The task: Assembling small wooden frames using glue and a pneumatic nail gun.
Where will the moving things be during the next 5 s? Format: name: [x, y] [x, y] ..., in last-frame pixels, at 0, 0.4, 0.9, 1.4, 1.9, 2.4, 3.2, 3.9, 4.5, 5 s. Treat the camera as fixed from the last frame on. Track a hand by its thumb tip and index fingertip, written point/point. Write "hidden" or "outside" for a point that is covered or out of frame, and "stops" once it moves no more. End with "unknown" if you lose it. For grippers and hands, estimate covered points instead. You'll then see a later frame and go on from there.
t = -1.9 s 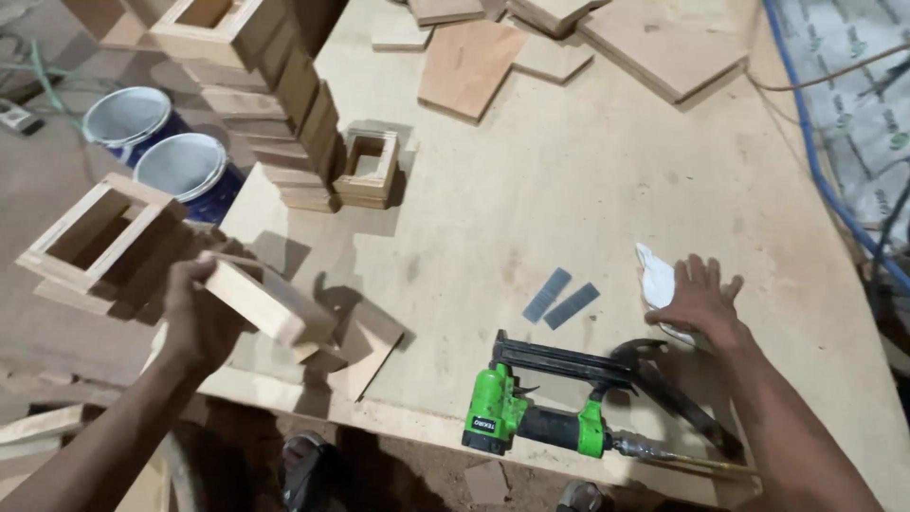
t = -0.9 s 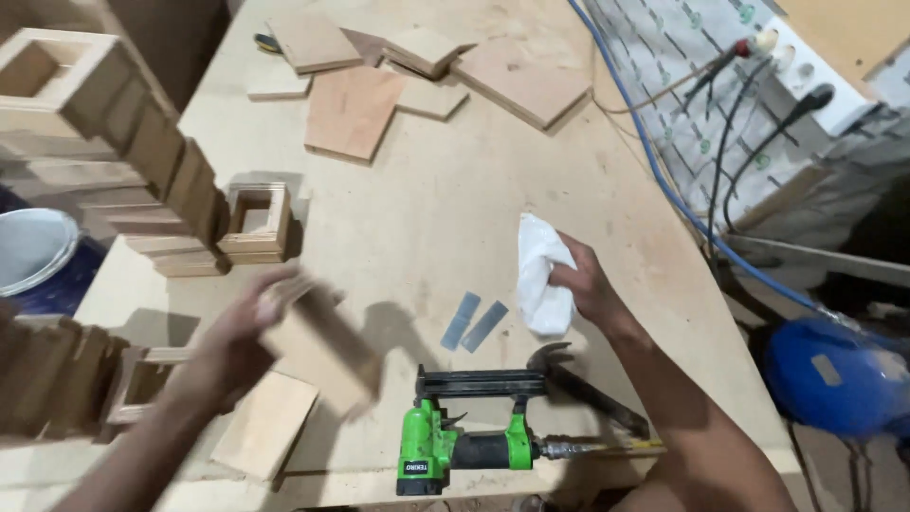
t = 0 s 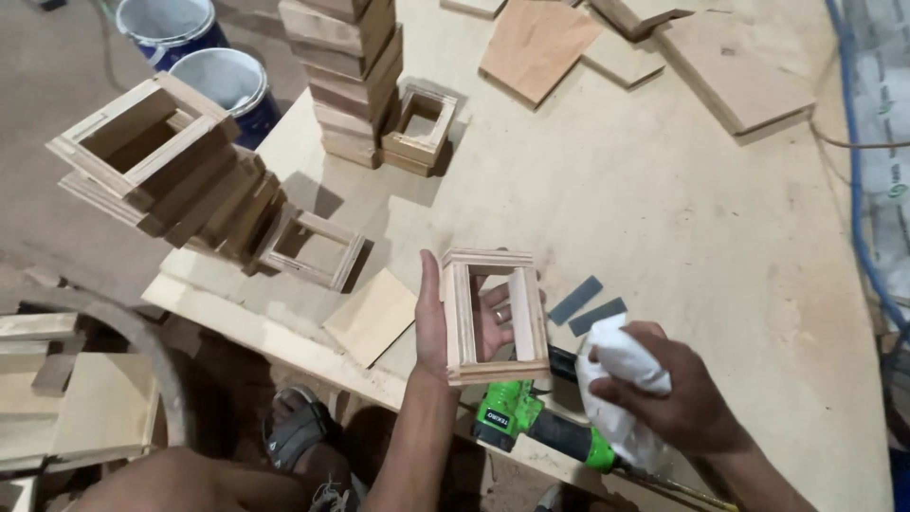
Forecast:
small rectangular plywood frame: [493, 317] [489, 330] [492, 342] [505, 347] [483, 320] [488, 303] [494, 300] [488, 293] [484, 284] [516, 281]
white plastic glue bag: [620, 387] [631, 393] [626, 400] [622, 401] [625, 393] [618, 393] [614, 396] [611, 396] [626, 371] [720, 314]
left hand: [424, 251]/[508, 259] [436, 257]/[531, 265] [434, 259]/[530, 266] [455, 266]/[537, 273] [444, 259]/[483, 288] [427, 256]/[443, 265] [422, 266]/[442, 276] [415, 267]/[438, 270] [434, 228]/[454, 257] [536, 206]/[483, 158]
right hand: [597, 386]/[594, 354] [597, 398]/[601, 368] [588, 406]/[596, 378] [581, 405]/[588, 380] [594, 387]/[599, 372] [591, 391]/[593, 366] [591, 397]/[591, 365] [586, 396]/[587, 367] [610, 354]/[613, 343] [722, 276]/[733, 303]

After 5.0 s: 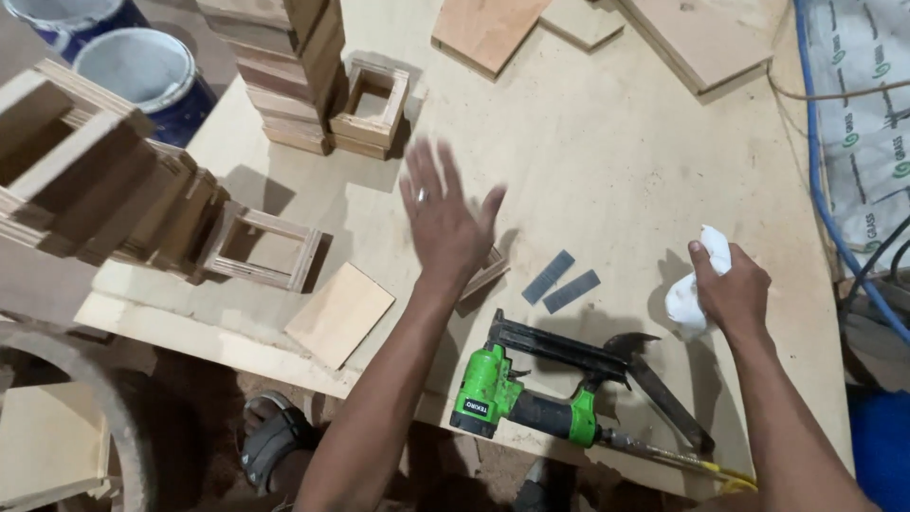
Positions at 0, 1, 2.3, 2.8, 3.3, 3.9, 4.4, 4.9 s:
small rectangular plywood frame: [486, 270] [446, 252] [449, 247] [442, 250] [441, 247] [439, 245] [441, 248] [454, 245]
white plastic glue bag: [695, 284] [696, 305] stops
claw hammer: [657, 384] [663, 341] [521, 259] [546, 237] [505, 279] [453, 238] [518, 195] [532, 201]
left hand: [501, 188]/[439, 140] [444, 296]/[412, 224] [448, 297]/[404, 225] [450, 307]/[395, 220] [445, 300]/[388, 227] [444, 297]/[382, 226] [442, 298]/[384, 227] [458, 306]/[407, 225]
right hand: [696, 244]/[707, 270] [690, 369]/[713, 342] [532, 293]/[552, 306] [544, 280]/[556, 293] [508, 318]/[527, 325] [443, 272]/[468, 274] [515, 237]/[533, 243] [536, 225]/[541, 247]

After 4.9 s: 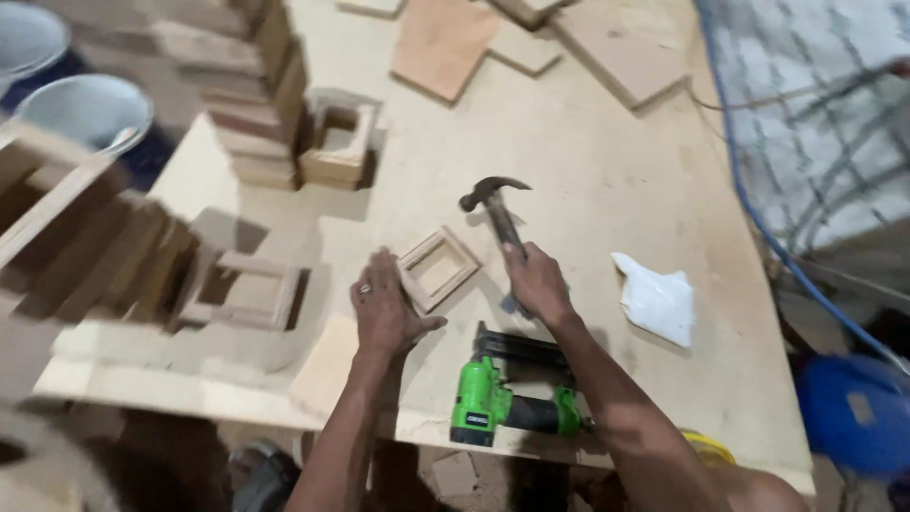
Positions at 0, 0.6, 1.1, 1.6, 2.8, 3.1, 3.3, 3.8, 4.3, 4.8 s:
small rectangular plywood frame: [437, 269] [453, 248] [435, 267] [438, 271] [444, 324] [449, 328] [450, 330] [441, 328] [414, 322] [401, 311]
white plastic glue bag: [655, 302] [655, 302] [655, 302] [655, 302] [497, 298] [514, 289] [522, 286] [534, 307] [538, 357] [521, 376]
claw hammer: [502, 220] [682, 398] stops
left hand: [445, 326]/[387, 254] [435, 222]/[456, 213] [376, 235]/[439, 218] [365, 231]/[425, 214] [387, 296]/[419, 212] [384, 306]/[421, 217] [378, 311]/[423, 220] [360, 317]/[405, 219] [317, 323]/[364, 217] [311, 344]/[330, 233]
right hand: [510, 243]/[515, 262] [683, 338]/[708, 353] [592, 223]/[604, 205] [732, 150]/[706, 163] [446, 318]/[512, 296] [475, 301]/[532, 286] [491, 284]/[545, 281] [505, 305]/[545, 296] [527, 355]/[540, 355] [488, 392]/[525, 379]

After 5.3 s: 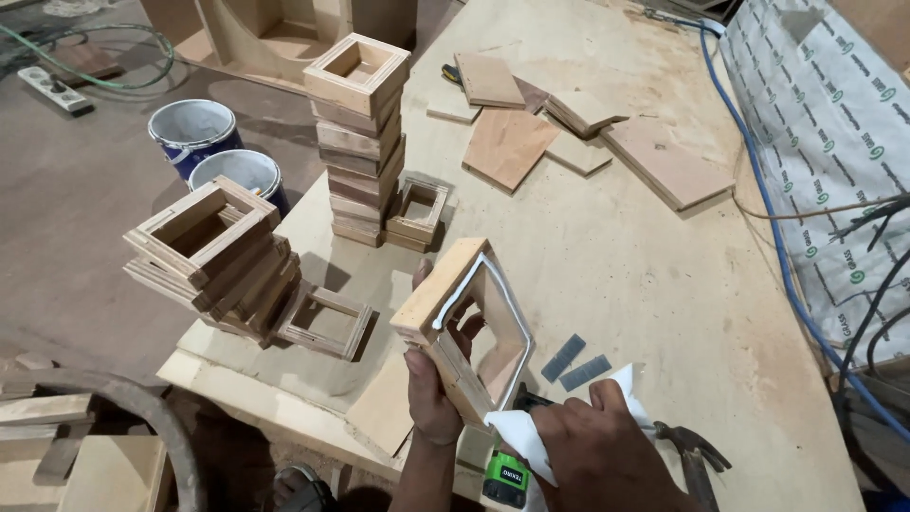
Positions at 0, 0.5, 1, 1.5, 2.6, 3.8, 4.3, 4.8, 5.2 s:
small rectangular plywood frame: [466, 330] [485, 342] [469, 339] [467, 329] [472, 359] hidden hidden hidden hidden
white plastic glue bag: [547, 438] [553, 411] [561, 438] [690, 392] [734, 390] stops
small thin plywood panel: [381, 405] [381, 405] [381, 405] [381, 405] [386, 374] [449, 349] [454, 346] [474, 340] [479, 343]
left hand: [412, 351]/[421, 272] [444, 377]/[453, 284] [423, 361]/[439, 278] [444, 302]/[466, 307] [361, 383]/[361, 377] [421, 403]/[432, 345] [420, 403]/[429, 343] [468, 399]/[457, 332] [465, 399]/[452, 339]
right hand: [524, 455]/[545, 437] [513, 411]/[553, 410] [551, 459]/[560, 445] [687, 340]/[718, 350] [512, 373]/[480, 307] [466, 409]/[448, 332] [462, 401]/[450, 335] [509, 382]/[510, 307] [577, 426]/[568, 367]

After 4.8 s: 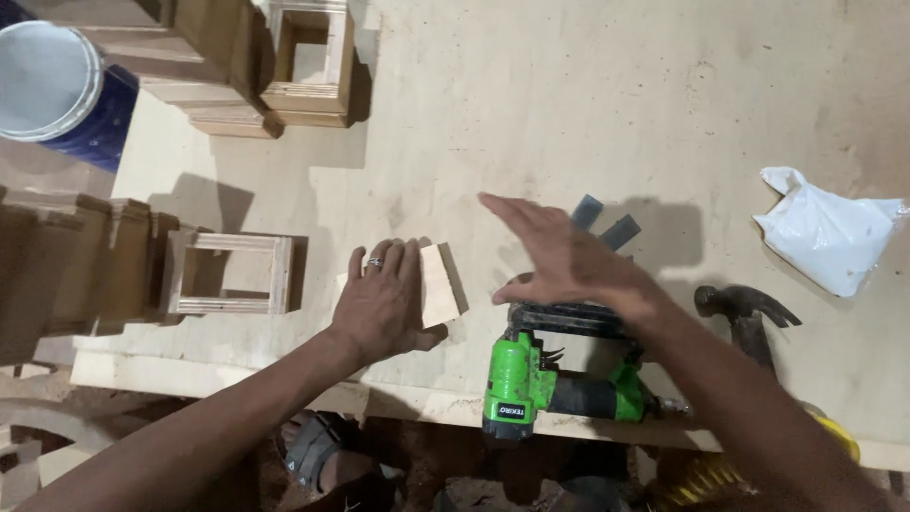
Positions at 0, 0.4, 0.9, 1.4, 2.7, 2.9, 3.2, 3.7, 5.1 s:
small thin plywood panel: [419, 289] [423, 286] [427, 283] [431, 282] [424, 288] [425, 289] [423, 289] [424, 288] [391, 314]
green pneumatic nail gun: [559, 373] [559, 373] [559, 373] [559, 373] [502, 227] [485, 235] [484, 231] [494, 293] [607, 272]
left hand: [445, 337]/[415, 246] [444, 332]/[415, 251] [443, 333]/[416, 250] [455, 331]/[418, 249] [438, 329]/[420, 256] [437, 329]/[419, 253] [432, 329]/[417, 257] [437, 327]/[419, 255] [338, 326]/[374, 239]
right hand: [493, 311]/[479, 200] [594, 341]/[578, 262] [594, 337]/[579, 279] [593, 351]/[579, 303] [486, 277]/[514, 274] [478, 278]/[502, 273] [489, 272]/[507, 267] [503, 341]/[513, 339] [592, 308]/[604, 291]

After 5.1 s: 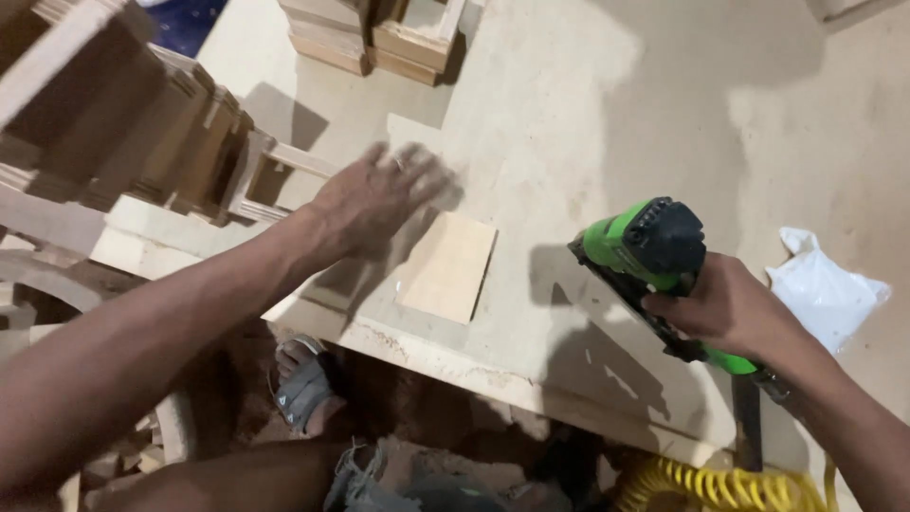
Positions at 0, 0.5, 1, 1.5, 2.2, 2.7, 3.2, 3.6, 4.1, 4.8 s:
small thin plywood panel: [446, 266] [453, 273] [452, 275] [447, 273] [441, 277] [438, 275] [441, 280] [444, 279] [419, 275] [431, 277]
green pneumatic nail gun: [663, 273] [630, 302] [606, 295] [553, 271] [534, 287] [518, 312] [539, 290] [536, 284] [553, 288] [529, 281]
left hand: [390, 265]/[453, 190] [432, 312]/[476, 231] [418, 307]/[452, 246] [415, 302]/[457, 242] [415, 303]/[450, 248] [416, 302]/[452, 244] [416, 299]/[450, 244] [419, 302]/[449, 245] [415, 249]/[382, 253] [426, 259]/[397, 272]
right hand: [647, 300]/[655, 289] [622, 330]/[618, 278] [579, 326]/[591, 311] [533, 307]/[525, 280] [520, 325]/[530, 316] [499, 356]/[520, 369] [514, 343]/[527, 312] [512, 324]/[526, 305] [521, 327]/[555, 348] [510, 327]/[527, 311]

